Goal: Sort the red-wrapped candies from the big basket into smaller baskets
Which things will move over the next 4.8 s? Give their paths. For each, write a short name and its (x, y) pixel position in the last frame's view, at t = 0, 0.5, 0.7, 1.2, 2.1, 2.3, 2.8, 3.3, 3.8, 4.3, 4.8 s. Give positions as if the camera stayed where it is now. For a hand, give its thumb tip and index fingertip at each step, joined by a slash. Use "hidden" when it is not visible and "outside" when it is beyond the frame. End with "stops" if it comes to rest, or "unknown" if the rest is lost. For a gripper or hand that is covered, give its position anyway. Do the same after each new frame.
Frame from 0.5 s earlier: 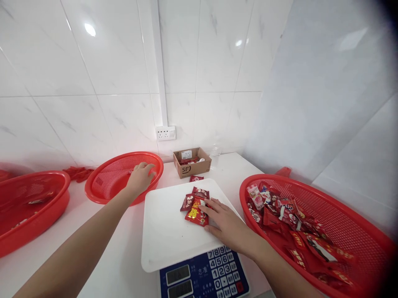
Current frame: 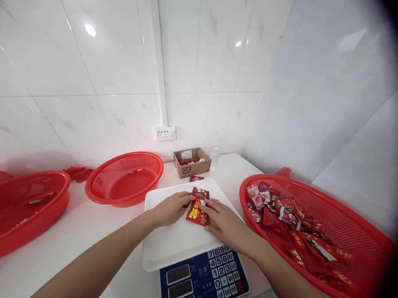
dark red candy with white lettering: (187, 203) (151, 171) hidden hidden hidden hidden hidden hidden hidden hidden hidden
large red packet with yellow lettering: (198, 214) (198, 214) (198, 214) (201, 206) (194, 224) (193, 226) (196, 230) (149, 179) (144, 175) stops
maroon candy packet: (200, 193) (200, 193) (200, 193) (200, 193) (200, 193) (200, 193) (200, 193) (200, 193) (204, 195) (195, 193) (192, 204)
red and white candy packet: hidden hidden (217, 212) (216, 214) (219, 211) (219, 211) (219, 211) (218, 210) (213, 215) (216, 212) (205, 213)
left hand: (187, 207)/(199, 201) (152, 172)/(157, 165) (180, 196)/(180, 184) (195, 211)/(205, 203) (195, 220)/(197, 224) (196, 224)/(197, 223) (198, 235)/(207, 237) (148, 182)/(147, 181) (198, 203)/(205, 193) (194, 192)/(200, 189) (201, 210)/(200, 203)
right hand: (207, 227)/(200, 206) (209, 225)/(201, 205) (218, 222)/(208, 204) (219, 221)/(208, 208) (198, 225)/(186, 220) (197, 232)/(186, 229) (198, 242)/(192, 255) (211, 221)/(207, 214) (214, 226)/(207, 209) (218, 208)/(210, 199) (210, 206)/(201, 200)

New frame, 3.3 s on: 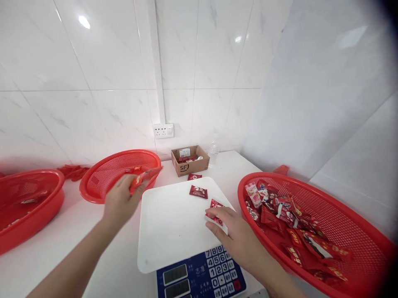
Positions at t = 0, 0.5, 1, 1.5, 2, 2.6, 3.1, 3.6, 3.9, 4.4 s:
maroon candy packet: (198, 192) (202, 193) (193, 191) (189, 204) (190, 209) (189, 210) (188, 209) (190, 214) (173, 188) (133, 187)
red and white candy packet: (216, 210) (210, 215) (214, 212) (202, 213) (204, 219) (200, 222) (199, 222) (202, 228) (205, 227) (193, 222)
left hand: (143, 182)/(142, 180) (196, 202)/(203, 192) (191, 191)/(198, 188) (198, 210)/(198, 203) (203, 220)/(200, 208) (204, 220)/(201, 210) (204, 221)/(198, 206) (210, 231)/(204, 212) (177, 187)/(178, 186) (201, 222)/(194, 232)
right hand: (208, 221)/(205, 213) (212, 225)/(205, 208) (216, 207)/(207, 198) (208, 205)/(198, 199) (205, 212)/(212, 225) (202, 214)/(212, 227) (206, 211)/(217, 228) (201, 216)/(205, 230) (205, 215)/(209, 228) (199, 212)/(201, 225)

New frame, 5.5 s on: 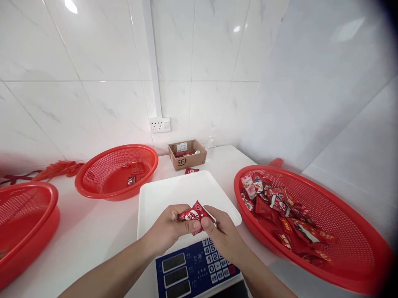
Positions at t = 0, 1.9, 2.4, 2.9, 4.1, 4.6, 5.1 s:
maroon candy with white picture: hidden hidden hidden hidden (187, 202) (190, 194) (188, 197)
right hand: (202, 217)/(198, 230) (269, 233)/(252, 207) (246, 215)/(238, 200) (254, 196)/(249, 191) (187, 211)/(182, 199) (178, 208)/(175, 209) (184, 202)/(181, 200)

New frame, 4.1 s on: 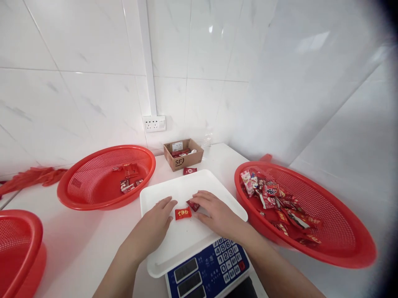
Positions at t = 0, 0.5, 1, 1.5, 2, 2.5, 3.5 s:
maroon candy with white picture: (193, 204) (196, 196) (195, 199) (199, 198) stops
large red and black snack packet: hidden hidden hidden hidden hidden (280, 208) (266, 176)
left hand: (168, 215)/(177, 202) (168, 204)/(172, 208) (172, 203)/(178, 201) (170, 201)/(175, 196) (178, 217)/(182, 200) (178, 217)/(183, 199) (182, 218)/(185, 202)
right hand: (195, 214)/(188, 202) (186, 212)/(182, 213) (192, 205)/(188, 203) (221, 196)/(214, 189) (265, 188)/(262, 182) (274, 197)/(271, 195) (268, 178)/(266, 174)

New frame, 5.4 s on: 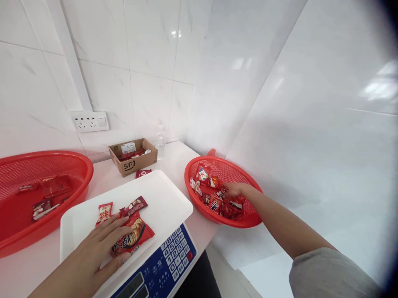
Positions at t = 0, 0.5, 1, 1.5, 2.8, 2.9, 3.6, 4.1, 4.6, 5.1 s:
narrow orange-red candy: hidden hidden hidden (226, 178) (153, 217) stops
left hand: (125, 251)/(133, 228) (126, 249)/(133, 226) (126, 250)/(134, 226) (126, 250)/(134, 226) (151, 221)/(142, 198) (158, 218)/(146, 197) (146, 207)/(138, 189) (132, 217)/(128, 199) (103, 263)/(107, 230) (127, 224)/(129, 211)

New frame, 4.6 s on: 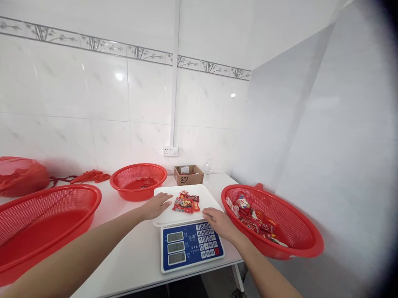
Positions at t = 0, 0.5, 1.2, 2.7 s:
left hand: (173, 200)/(173, 196) (183, 194)/(183, 195) (182, 199)/(181, 193) (198, 197)/(198, 187)
right hand: (204, 214)/(201, 212) (203, 212)/(200, 210) (185, 192)/(182, 190) (234, 209)/(230, 204)

